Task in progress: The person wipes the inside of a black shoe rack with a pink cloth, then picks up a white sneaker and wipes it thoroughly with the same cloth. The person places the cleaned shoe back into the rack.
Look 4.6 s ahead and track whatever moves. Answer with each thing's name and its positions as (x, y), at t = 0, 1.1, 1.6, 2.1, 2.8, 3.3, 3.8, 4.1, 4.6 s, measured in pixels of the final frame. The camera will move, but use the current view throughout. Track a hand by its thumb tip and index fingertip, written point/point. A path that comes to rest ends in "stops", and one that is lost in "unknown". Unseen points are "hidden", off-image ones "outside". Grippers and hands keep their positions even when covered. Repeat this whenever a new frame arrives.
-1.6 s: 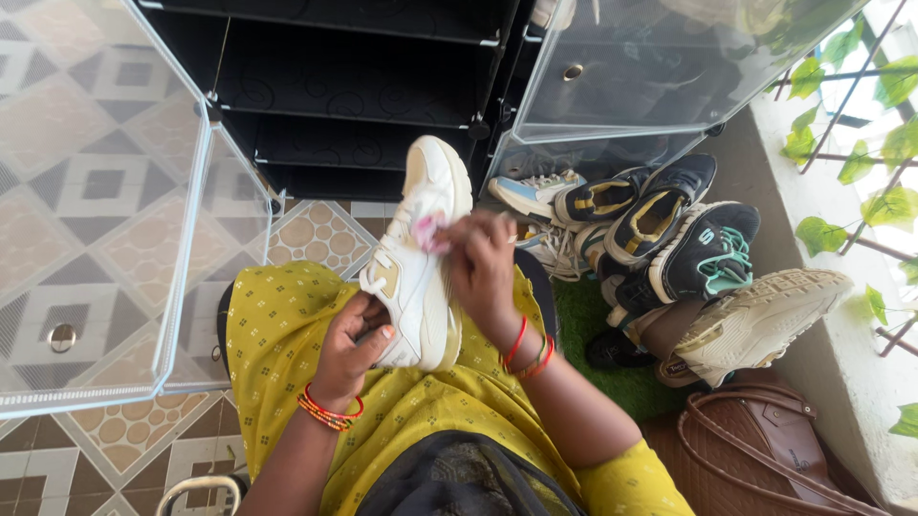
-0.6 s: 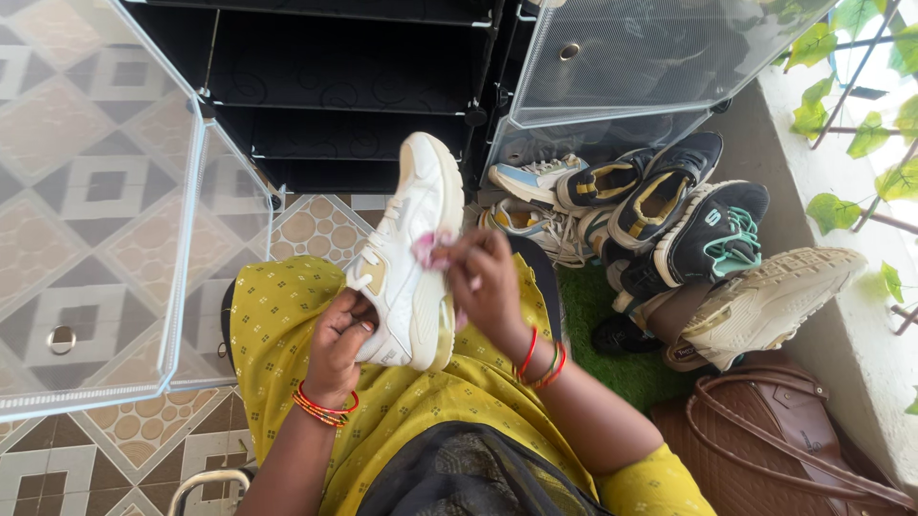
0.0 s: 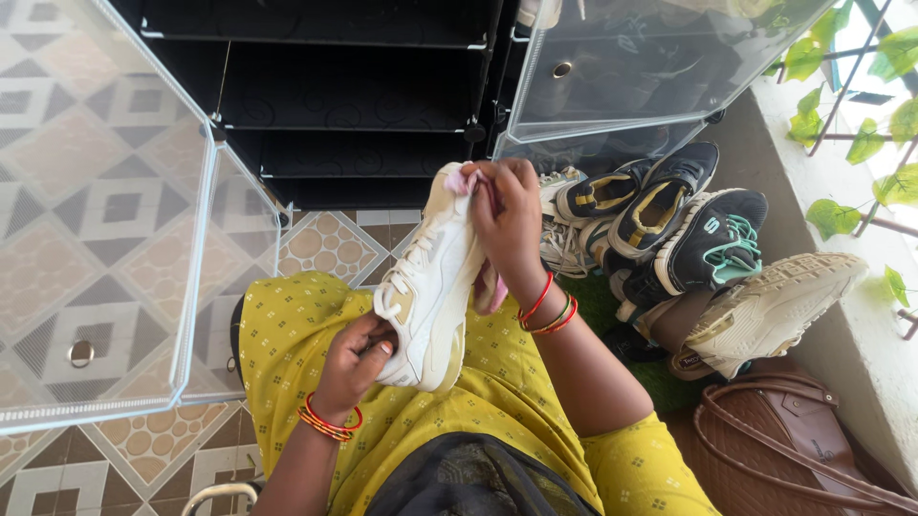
white sneaker: (432, 280) (420, 254) (425, 252) (422, 248) (421, 253) (394, 262) (413, 267) stops
pink cloth: (460, 182) (499, 231) (450, 239) (428, 256) (428, 263) (445, 236) (414, 302) (483, 336) (433, 278)
left hand: (387, 346)/(400, 317) (337, 308)/(375, 282) (359, 318)/(414, 288) (351, 319)/(407, 292) (355, 323)/(406, 294) (371, 337)/(397, 296) (387, 347)/(399, 297) (393, 353)/(401, 299) (392, 354)/(401, 300)
right hand: (480, 188)/(472, 172) (485, 222)/(493, 217) (454, 252)/(433, 233) (442, 256)/(438, 245) (447, 272)/(437, 263) (448, 253)/(440, 240) (426, 324)/(408, 311) (474, 261)/(470, 251) (437, 295)/(432, 285)

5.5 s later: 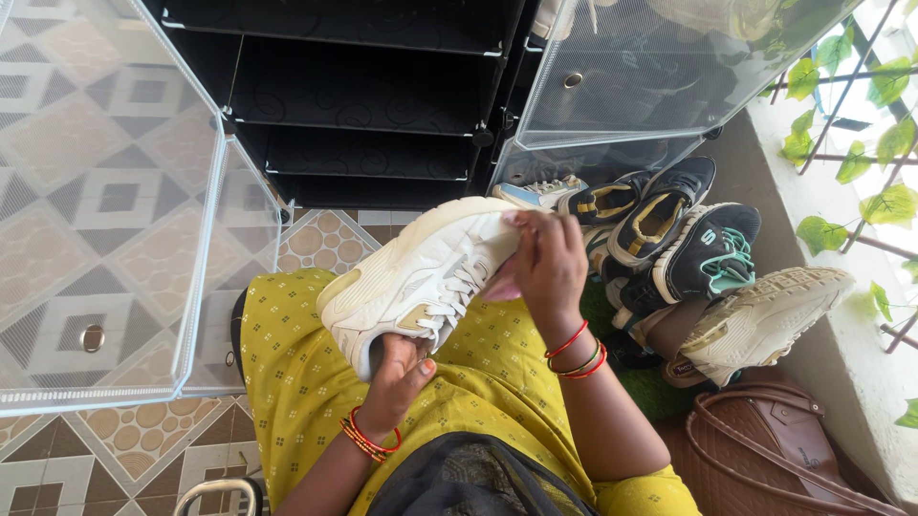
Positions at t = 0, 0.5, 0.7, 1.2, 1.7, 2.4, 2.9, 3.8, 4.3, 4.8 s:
white sneaker: (416, 280) (415, 280) (414, 280) (412, 295) (400, 300) (405, 304) (408, 297) (403, 293) (402, 299) (403, 302)
pink cloth: (502, 281) (499, 298) (499, 298) (495, 273) (394, 239) (437, 258) (491, 225) (428, 269) (414, 252) (394, 271)
left hand: (432, 363)/(412, 298) (445, 370)/(421, 314) (443, 369)/(424, 319) (442, 368)/(424, 315) (445, 369)/(426, 322) (448, 369)/(426, 326) (444, 367)/(424, 329) (444, 361)/(427, 326) (447, 370)/(425, 326) (450, 372)/(435, 334)
right hand: (528, 229)/(527, 220) (419, 316)/(408, 309) (421, 320)/(402, 308) (528, 216)/(515, 195) (430, 282)/(430, 237) (442, 284)/(441, 263) (501, 247)/(495, 223) (451, 286)/(429, 283) (431, 292)/(409, 266) (417, 303)/(389, 279)

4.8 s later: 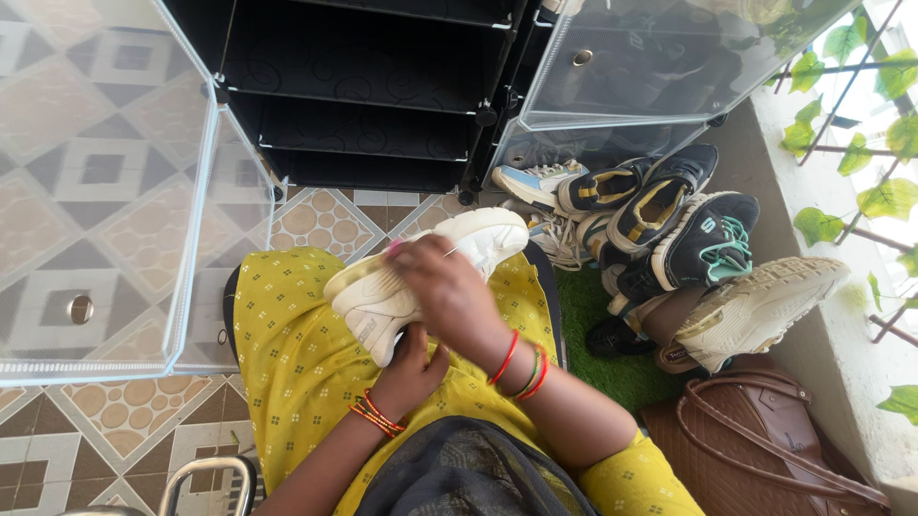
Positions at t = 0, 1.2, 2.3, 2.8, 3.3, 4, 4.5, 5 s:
white sneaker: (399, 284) (404, 279) (400, 263) (408, 260) (403, 236) (404, 253) (395, 280) (425, 271)
pink cloth: (394, 251) (433, 221) (501, 221) (468, 253) (436, 283) (510, 197) (401, 246) (332, 298)
left hand: (446, 355)/(431, 317) (441, 343)/(424, 313) (409, 330)/(393, 272) (389, 321)/(395, 276) (354, 312)/(380, 268) (413, 335)/(394, 279) (441, 351)/(423, 308) (448, 350)/(444, 313)
right hand: (417, 285)/(390, 259) (452, 254)/(429, 227) (515, 227)/(501, 202) (500, 218)/(489, 193) (428, 279)/(448, 251) (507, 218)/(502, 212) (416, 276)/(401, 260) (361, 335)/(326, 302)

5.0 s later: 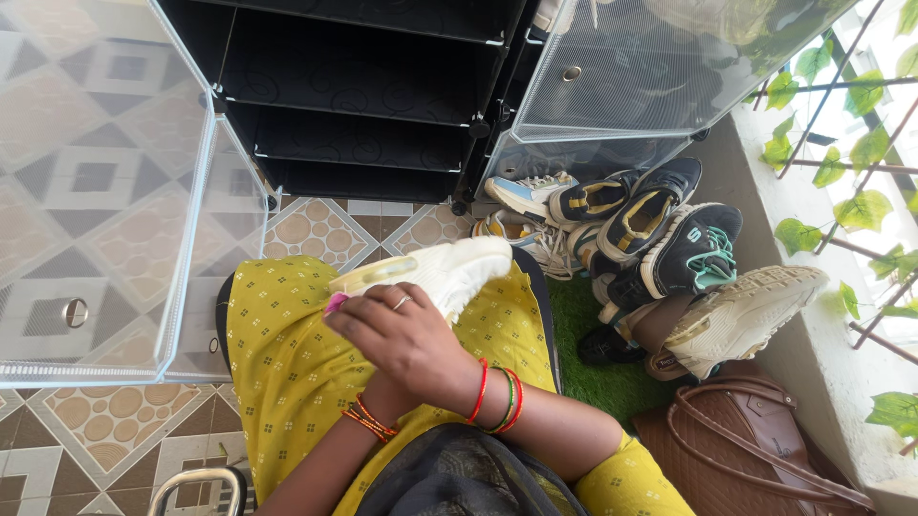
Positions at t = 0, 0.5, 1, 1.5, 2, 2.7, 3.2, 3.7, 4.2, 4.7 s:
white sneaker: (423, 280) (397, 290) (397, 280) (400, 263) (403, 260) (403, 246) (367, 203) (325, 134) (290, 46) outside
pink cloth: (336, 304) (446, 232) (384, 279) hidden hidden hidden hidden (361, 184) (350, 143) (317, 80)
left hand: (445, 357)/(442, 321) (443, 354)/(422, 320) (426, 360)/(411, 308) (384, 326)/(388, 273) (367, 309)/(383, 293) (372, 321)/(337, 255) (366, 285)/(311, 231) (331, 232)/(261, 195) (309, 155)/(213, 93) (285, 58)/(207, 16)
right hand: (363, 340)/(330, 308) (455, 249)/(441, 234) (403, 311)/(379, 289) (434, 312)/(434, 296) (421, 321)/(408, 306) (423, 286)/(424, 280) (396, 238)/(390, 214) (339, 262)/(362, 183) (325, 189)/(339, 96) (301, 100)/(307, 12)

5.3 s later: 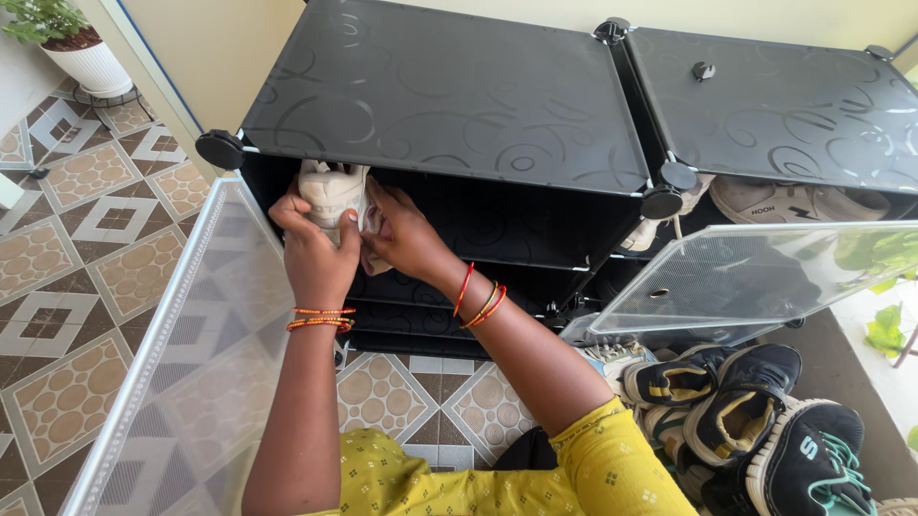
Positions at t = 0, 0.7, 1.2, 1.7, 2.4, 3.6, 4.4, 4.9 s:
white sneaker: outside outside outside outside outside (850, 513) (757, 437) (544, 440)
pink cloth: (373, 236) (376, 217) (436, 278) (628, 371) hidden hidden outside outside
left hand: (353, 215)/(304, 206) (360, 210)/(321, 195) (425, 283)/(403, 251) (620, 381)/(621, 337) outside/(851, 498) outside outside outside/(540, 489)
right hand: (365, 239)/(372, 175) (360, 221)/(373, 165) (426, 288)/(431, 231) (616, 387)/(633, 336) outside/(824, 495) outside outside outside

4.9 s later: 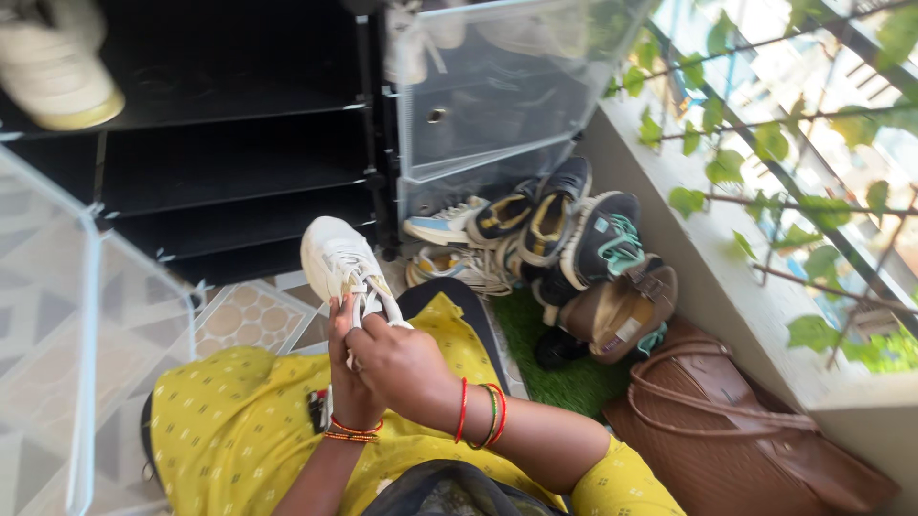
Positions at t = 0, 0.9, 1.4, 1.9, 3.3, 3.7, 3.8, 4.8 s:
white sneaker: (349, 272) (317, 382) (251, 353) (287, 352) (284, 344) (307, 319) (304, 319) (283, 340)
pink cloth: (464, 322) (281, 339) (274, 344) (308, 316) (282, 297) (302, 333) (303, 332) (281, 323)
left hand: (389, 341)/(348, 304) (329, 376)/(296, 335) (274, 354)/(269, 347) (311, 351)/(305, 344) (219, 393)/(259, 346) (216, 391)/(255, 343) (218, 391)/(257, 343) (227, 381)/(251, 341)
right hand: (366, 363)/(365, 348) (265, 356)/(265, 329) (293, 386)/(279, 343) (318, 311)/(303, 289) (288, 316)/(294, 294) (295, 366)/(279, 330) (294, 367)/(279, 332) (293, 346)/(280, 311)

